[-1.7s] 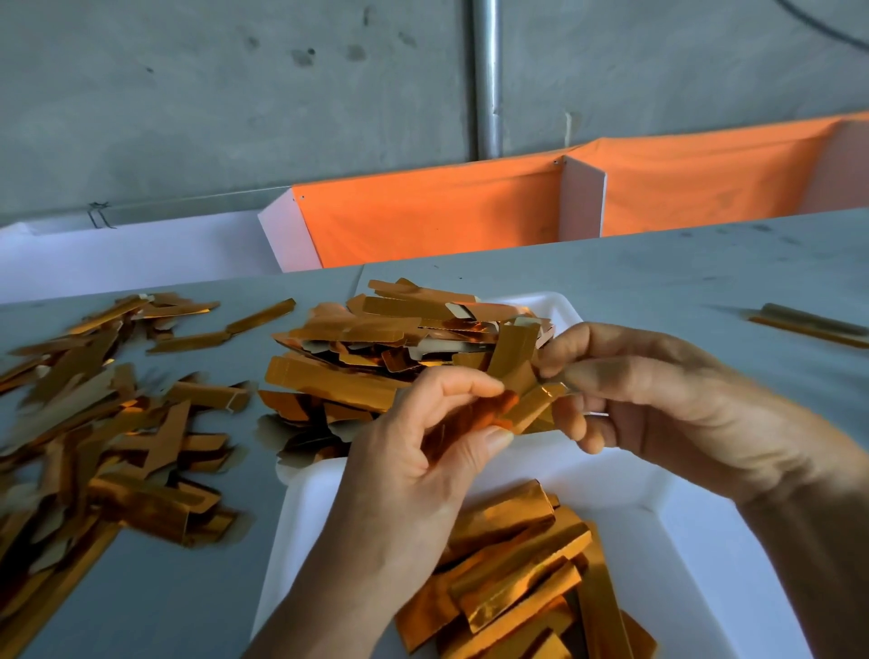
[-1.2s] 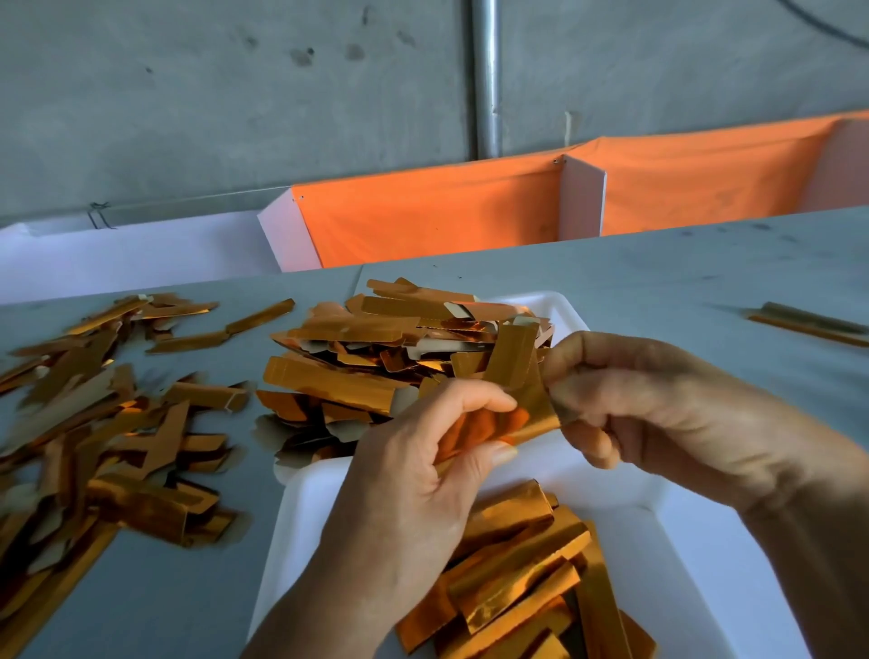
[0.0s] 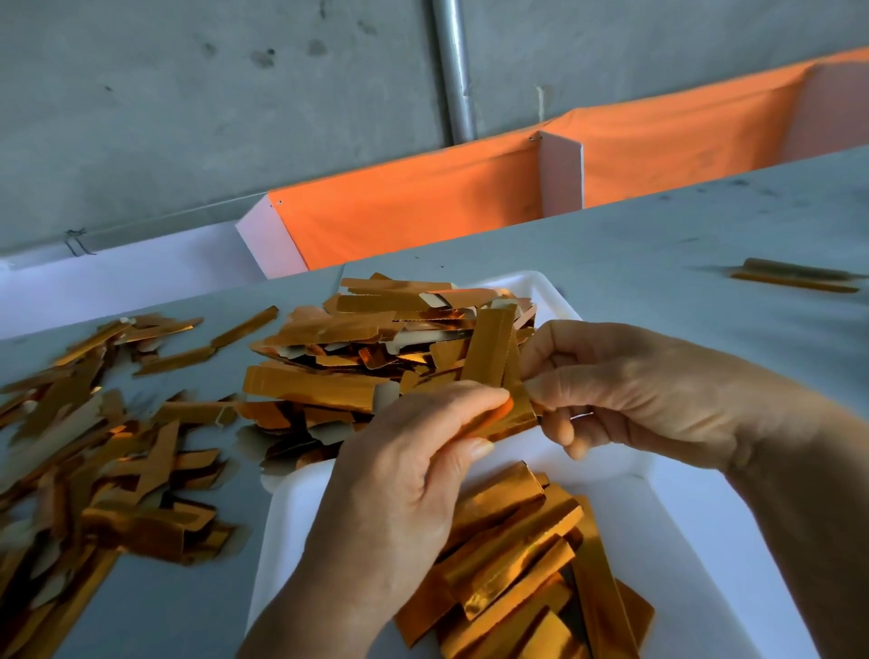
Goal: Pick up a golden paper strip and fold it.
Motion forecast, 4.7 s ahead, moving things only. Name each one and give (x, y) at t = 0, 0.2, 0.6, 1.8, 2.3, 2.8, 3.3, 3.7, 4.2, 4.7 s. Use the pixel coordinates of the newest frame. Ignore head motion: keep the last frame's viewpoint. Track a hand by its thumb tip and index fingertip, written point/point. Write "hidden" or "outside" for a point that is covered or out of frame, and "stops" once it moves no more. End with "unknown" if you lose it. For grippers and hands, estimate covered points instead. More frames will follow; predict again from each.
golden paper strip: (478, 424) (476, 421) (481, 408) (493, 410) (450, 415) (472, 412) (462, 409) (461, 401) (467, 403) (480, 426)
left hand: (482, 436)/(506, 385) (477, 430)/(505, 375) (481, 429)/(501, 368) (483, 430)/(513, 336) (435, 405)/(435, 355) (509, 419)/(468, 330) (496, 415)/(464, 332) (496, 411)/(469, 327) (495, 408)/(483, 333) (482, 421)/(491, 375)
right hand: (520, 395)/(525, 393) (518, 391)/(516, 394) (513, 369)/(514, 375) (507, 404)/(475, 410) (446, 486)/(453, 435) (474, 347)/(492, 351) (455, 378)/(470, 368) (463, 371)/(479, 372) (483, 381)/(468, 386) (478, 386)/(472, 400)

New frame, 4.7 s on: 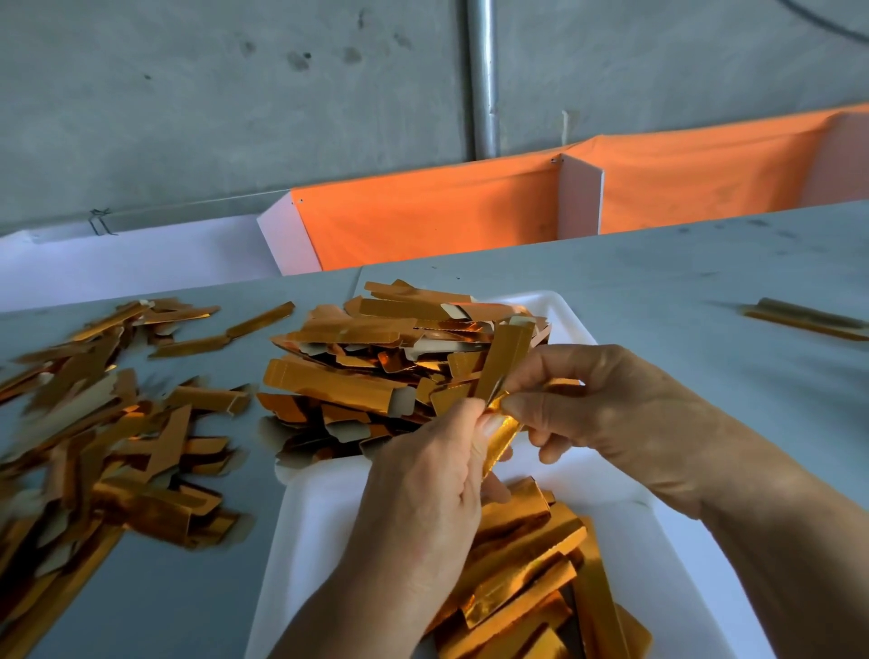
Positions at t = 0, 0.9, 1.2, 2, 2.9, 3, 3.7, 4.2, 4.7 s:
golden paper strip: (497, 438) (482, 420) (475, 426) (490, 439) (502, 442) (509, 443) (506, 432) (534, 616) (534, 616)
left hand: (503, 433)/(510, 390) (525, 447)/(515, 386) (529, 448)/(514, 386) (542, 476)/(530, 406) (533, 464)/(531, 385) (533, 459)/(531, 384) (561, 468)/(556, 388) (469, 409)/(468, 373) (442, 422)/(428, 404)
right hand: (497, 399)/(491, 412) (537, 393)/(520, 385) (523, 401)/(523, 405) (528, 429)/(525, 415) (546, 429)/(531, 418) (545, 428)/(535, 418) (534, 398)/(549, 419) (511, 457)/(531, 473) (474, 400)/(485, 380)

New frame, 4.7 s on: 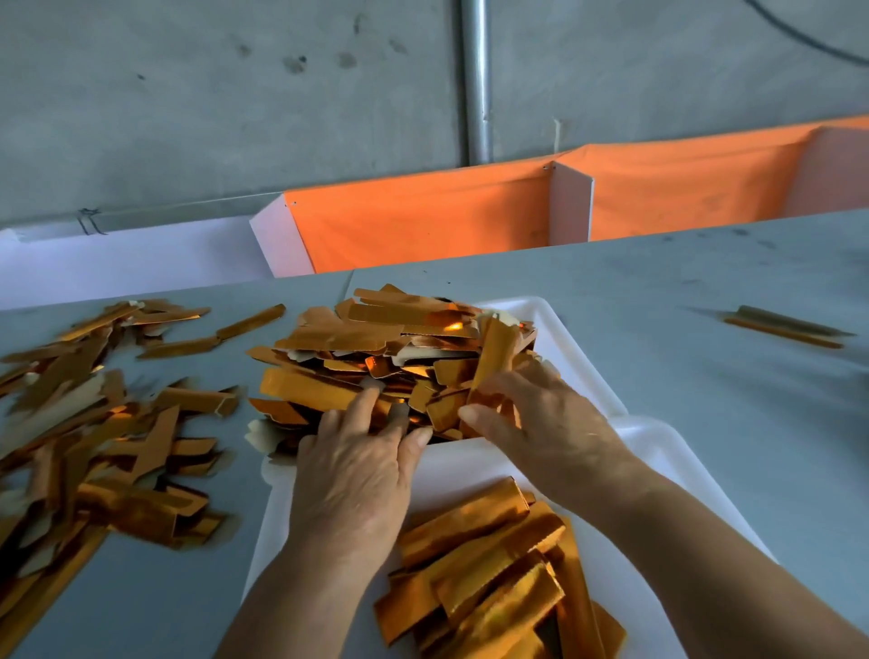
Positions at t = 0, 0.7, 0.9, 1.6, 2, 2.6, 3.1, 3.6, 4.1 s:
golden paper strip: (492, 370) (501, 344) (480, 355) (466, 384) (470, 384) (480, 413) (478, 418) (498, 425) (506, 431)
left hand: (426, 424)/(414, 406) (435, 401)/(431, 372) (442, 390)/(469, 372) (478, 401)/(483, 346) (459, 409)/(487, 364) (476, 410)/(486, 367) (531, 457)/(492, 343) (502, 448)/(490, 383) (484, 468)/(499, 393)
right hand: (457, 402)/(469, 382) (503, 354)/(522, 323) (473, 396)/(451, 371) (478, 417)/(451, 405) (503, 356)/(488, 353) (506, 383)/(493, 386) (529, 392)/(511, 396) (517, 439)/(488, 436) (511, 431)/(500, 443)

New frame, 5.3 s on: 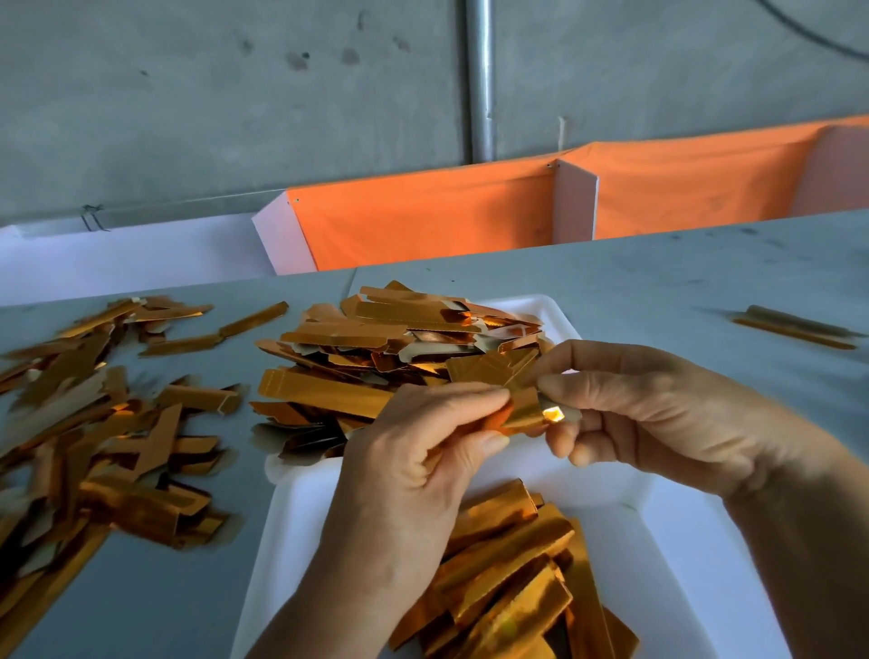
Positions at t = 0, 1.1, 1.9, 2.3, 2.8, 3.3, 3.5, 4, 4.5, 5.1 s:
golden paper strip: (494, 420) (491, 423) (482, 422) (481, 420) (486, 425) (489, 429) (488, 426) (486, 426) (476, 378) (478, 398)
left hand: (505, 429)/(514, 381) (510, 453)/(520, 403) (494, 441)/(506, 398) (491, 441)/(506, 395) (497, 443)/(512, 394) (491, 444)/(507, 404) (489, 446)/(506, 401) (501, 449)/(519, 408) (490, 431)/(524, 397) (467, 409)/(494, 371)
right hand: (537, 397)/(526, 393) (535, 402)/(535, 405) (523, 424)/(531, 409) (527, 396)/(521, 383) (541, 406)/(518, 391) (524, 412)/(510, 407) (537, 404)/(514, 397) (535, 396)/(527, 400) (529, 426)/(511, 428) (497, 367)/(512, 364)

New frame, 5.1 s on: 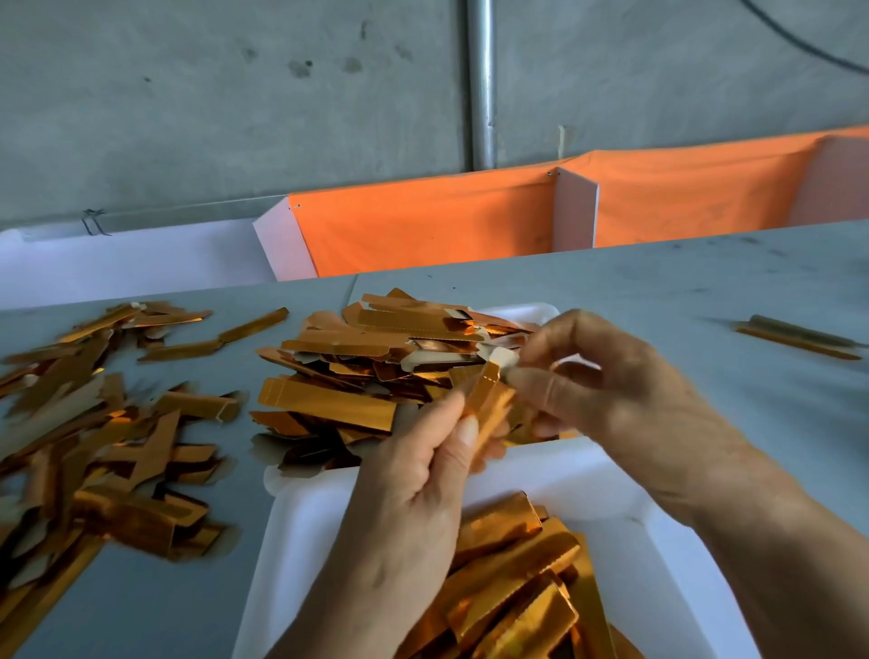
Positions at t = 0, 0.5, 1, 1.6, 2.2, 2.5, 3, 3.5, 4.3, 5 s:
golden paper strip: (483, 410) (485, 426) (494, 424) (478, 423) (493, 432) (499, 434) (500, 435) (505, 462) (495, 433) (491, 437)
left hand: (472, 422)/(500, 383) (470, 414)/(491, 369) (488, 436)/(494, 353) (465, 421)/(465, 350) (490, 441)/(496, 356) (499, 444)/(506, 357) (537, 462)/(531, 370) (506, 453)/(519, 428) (527, 440)/(534, 393) (521, 446)/(541, 386)
right hand: (503, 379)/(518, 375) (485, 391)/(501, 384) (496, 396)/(513, 384) (489, 411)/(482, 401) (497, 423)/(486, 424) (495, 425)/(473, 433) (518, 413)/(505, 424) (510, 430)/(507, 429) (546, 400)/(520, 399) (528, 421)/(530, 405)

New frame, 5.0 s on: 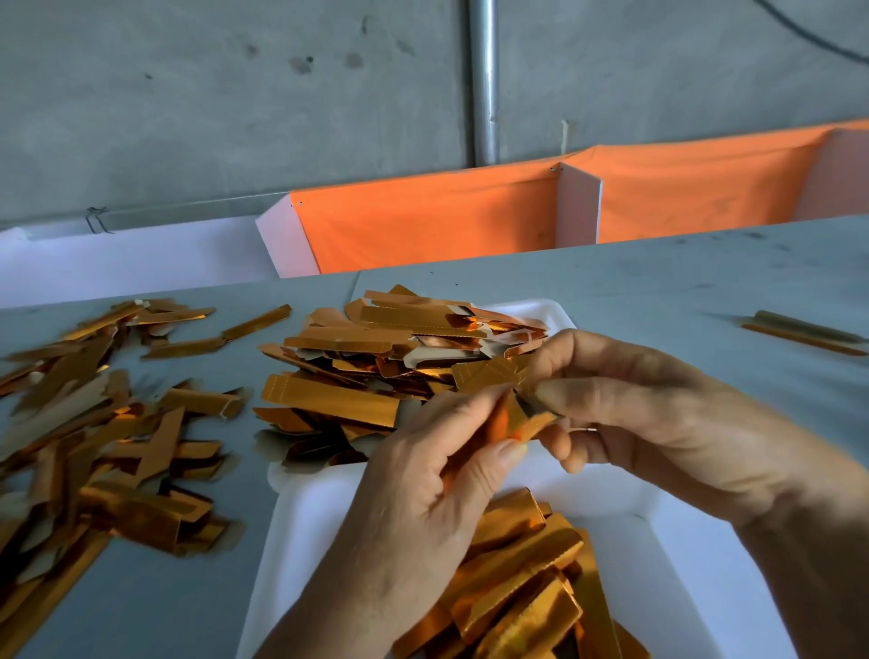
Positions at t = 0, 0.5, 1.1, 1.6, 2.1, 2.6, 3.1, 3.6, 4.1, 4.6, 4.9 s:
golden paper strip: (496, 432) (495, 437) (508, 439) (510, 443) (493, 444) (496, 453) (501, 450) (499, 448) (488, 436) (469, 570) (469, 570)
left hand: (525, 442)/(546, 381) (534, 446)/(548, 379) (543, 454)/(555, 386) (545, 461)/(554, 386) (544, 460)/(528, 422) (546, 475)/(536, 427) (551, 473)/(541, 428) (549, 466)/(539, 415) (549, 444)/(513, 398) (539, 476)/(524, 470) (455, 423)/(464, 416)
right hand: (532, 416)/(535, 401) (533, 435)/(528, 421) (537, 425)/(520, 415) (538, 434)/(522, 419) (521, 422)/(523, 419) (537, 437)/(525, 415) (548, 449)/(529, 427) (555, 411)/(529, 408) (517, 400)/(517, 410) (537, 373)/(538, 388) (516, 398)/(522, 424)

